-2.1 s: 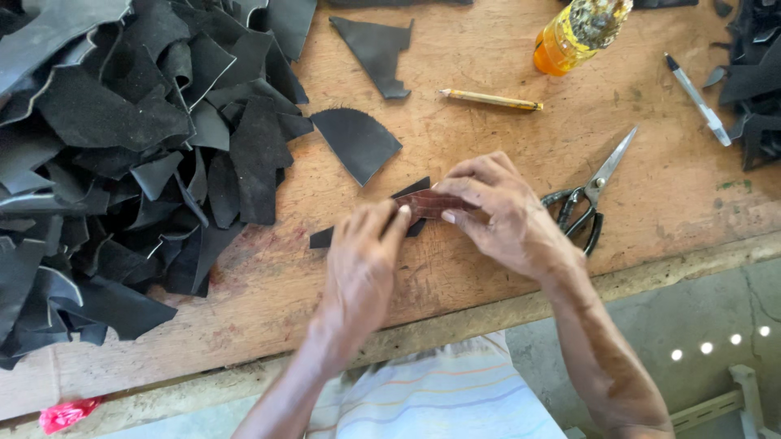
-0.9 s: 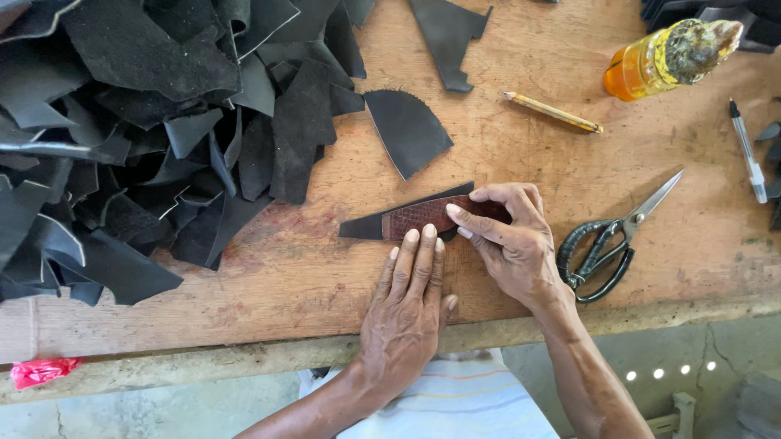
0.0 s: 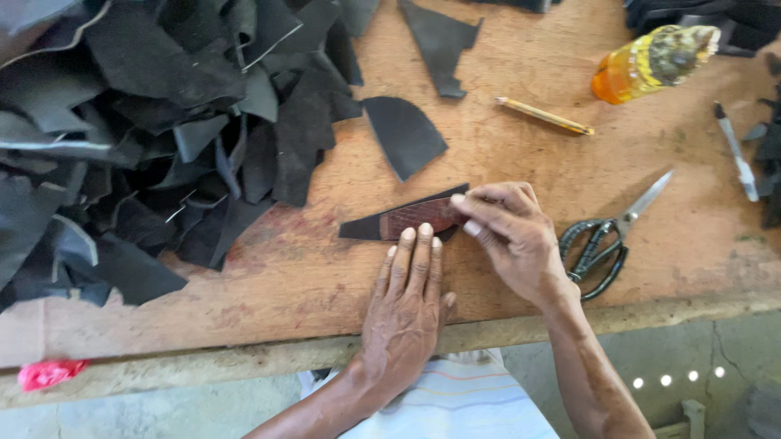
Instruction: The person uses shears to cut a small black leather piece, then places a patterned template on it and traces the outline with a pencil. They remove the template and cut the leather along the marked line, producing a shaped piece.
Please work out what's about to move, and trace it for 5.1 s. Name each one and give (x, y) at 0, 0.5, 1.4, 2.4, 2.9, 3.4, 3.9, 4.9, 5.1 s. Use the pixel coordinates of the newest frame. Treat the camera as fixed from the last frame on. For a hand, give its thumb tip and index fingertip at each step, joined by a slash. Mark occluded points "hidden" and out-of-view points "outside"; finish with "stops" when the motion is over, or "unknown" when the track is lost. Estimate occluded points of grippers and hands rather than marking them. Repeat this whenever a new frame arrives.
brown patterned template: (432, 216) (450, 212) (465, 212) (476, 216) (477, 214) (477, 218) (477, 213) stops
curved black leather piece: (405, 134) (405, 134) (405, 134) (506, 187) (494, 237) (497, 197) (489, 231) stops
black-handled shears: (616, 229) (616, 229) (616, 229) (616, 229) (616, 229) (616, 229) (638, 226) (647, 236) (648, 235)
left hand: (453, 293)/(436, 241) (432, 276)/(443, 227) (433, 232)/(441, 188) (439, 230)/(452, 191) (443, 231)/(452, 188) (444, 233)/(451, 189) (442, 231)/(460, 193) stops
right hand: (467, 223)/(455, 200) (488, 219)/(489, 175) (410, 159)/(413, 90) (540, 186)/(533, 170) (508, 252)/(527, 195) (504, 244)/(523, 194) (491, 261)/(526, 194) (494, 246)/(511, 188) (497, 245)/(512, 187)

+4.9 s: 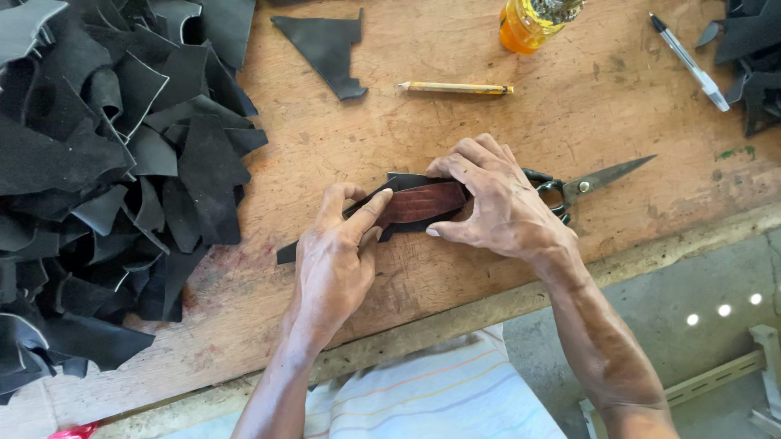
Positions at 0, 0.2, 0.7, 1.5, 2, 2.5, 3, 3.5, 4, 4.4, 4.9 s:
curved black leather piece: (427, 221) (426, 222) (431, 221) (431, 221) (434, 220) (433, 219) (433, 218) (433, 219) (432, 219) (420, 223) (434, 194)
left hand: (372, 235)/(387, 191) (371, 236)/(386, 191) (371, 232)/(387, 190) (369, 233)/(387, 191) (358, 248)/(406, 202) (363, 251)/(415, 206) (362, 251)/(413, 207) (365, 235)/(408, 205) (366, 239)/(404, 206) (376, 223)/(404, 199) (376, 258)/(394, 208)
right hand: (435, 234)/(435, 173) (437, 233)/(436, 171) (462, 253)/(470, 147) (449, 230)/(465, 180) (450, 229)/(464, 179) (454, 225)/(468, 178) (456, 225)/(467, 178) (454, 226)/(468, 177) (453, 227)/(467, 178) (437, 243)/(430, 209) (437, 270)/(420, 217)

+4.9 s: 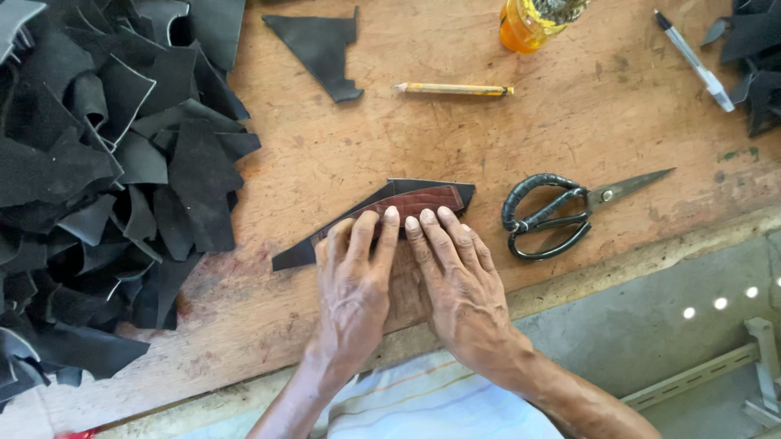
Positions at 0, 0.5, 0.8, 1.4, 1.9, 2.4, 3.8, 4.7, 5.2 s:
brown patterned template: (398, 207) (376, 227) stops
curved black leather piece: (432, 199) (417, 230) stops
yellow pencil: (454, 89) (454, 89) (454, 98) (446, 145) (448, 132) (443, 149) (311, 239) (327, 189) (333, 209)
left hand: (373, 264)/(391, 213) (431, 264)/(414, 211) (442, 264)/(411, 212) (443, 266)/(408, 212) (444, 265)/(410, 213) (442, 262)/(409, 211) (437, 266)/(423, 224) (431, 280)/(434, 232) (433, 277)/(429, 229)
right hand: (435, 275)/(418, 222) (508, 179)/(491, 162) (487, 119)/(482, 99) (462, 140)/(472, 113) (434, 132)/(449, 86) (393, 178)/(396, 167) (293, 267)/(296, 252) (301, 227)/(301, 221) (317, 239)/(318, 225)

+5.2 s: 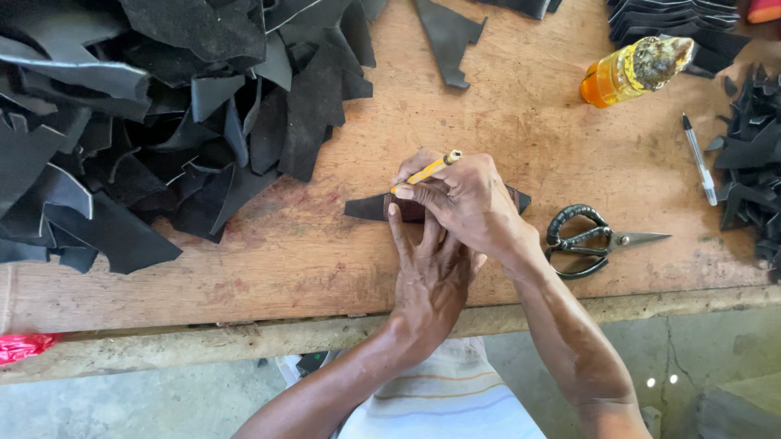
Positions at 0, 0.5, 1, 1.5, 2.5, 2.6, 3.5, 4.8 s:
yellow pencil: (426, 172) (493, 163) (511, 163) (440, 169) (425, 174) (424, 172) (494, 164) (521, 168)
left hand: (466, 271)/(474, 227) (479, 257)/(474, 204) (482, 260)/(475, 204) (479, 266)/(472, 218) (482, 266)/(471, 213) (482, 267)/(470, 213) (482, 262)/(474, 203) (478, 262)/(473, 203)
right hand: (403, 194)/(407, 182) (462, 181)/(462, 175) (478, 180)/(479, 171) (417, 187)/(413, 177) (400, 195)/(399, 185) (402, 192)/(400, 184) (458, 182)/(452, 171) (490, 179)/(487, 169)

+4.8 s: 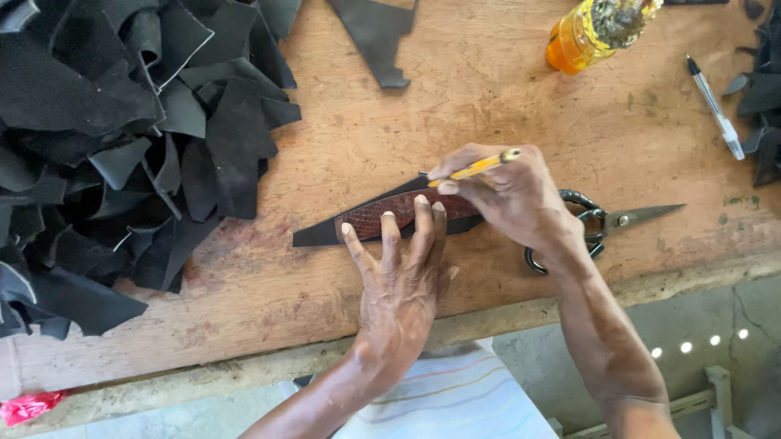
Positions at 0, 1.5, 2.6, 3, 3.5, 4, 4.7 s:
yellow pencil: (473, 168) (471, 172) (535, 176) (534, 175) (535, 197) (485, 232) (485, 235)
left hand: (453, 268)/(436, 208) (458, 264)/(447, 200) (458, 257)/(458, 198) (435, 238)/(458, 202) (426, 219)/(462, 204) (427, 219)/(448, 214) (424, 217)/(452, 212)
right hand: (441, 185)/(436, 176) (455, 188)/(454, 180) (500, 197)/(502, 187) (498, 196)/(503, 185) (503, 210)/(503, 204) (455, 242)/(459, 226) (455, 247)/(449, 224)

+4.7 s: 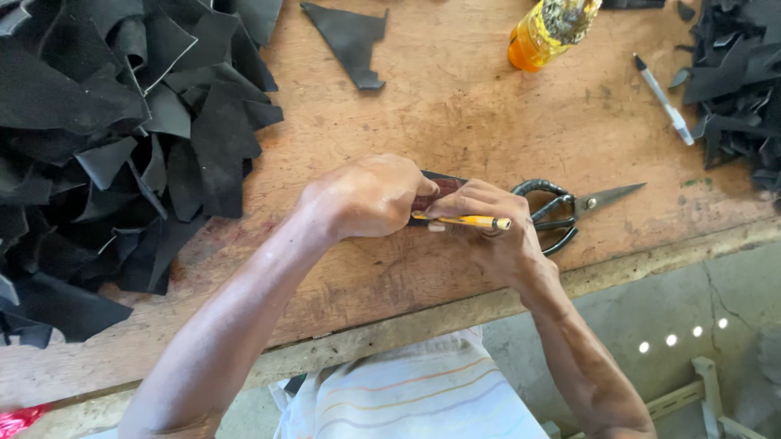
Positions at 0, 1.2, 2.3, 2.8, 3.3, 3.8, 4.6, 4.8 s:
yellow pencil: (463, 221) (447, 216) (453, 216) (446, 221) (430, 217) (372, 235) (425, 216) (404, 229)
left hand: (405, 208)/(431, 203) (402, 207)/(435, 207) (401, 202)/(428, 205) (400, 203)/(429, 204) (377, 196)/(425, 205) (384, 186)/(440, 186) (384, 199)/(423, 201) (375, 191)/(434, 187)
right hand: (435, 234)/(428, 211) (427, 221)/(422, 208) (425, 219)/(417, 204) (424, 222)/(411, 205) (415, 220)/(402, 209) (356, 242)/(345, 232) (407, 224)/(401, 211) (385, 229)/(373, 220)

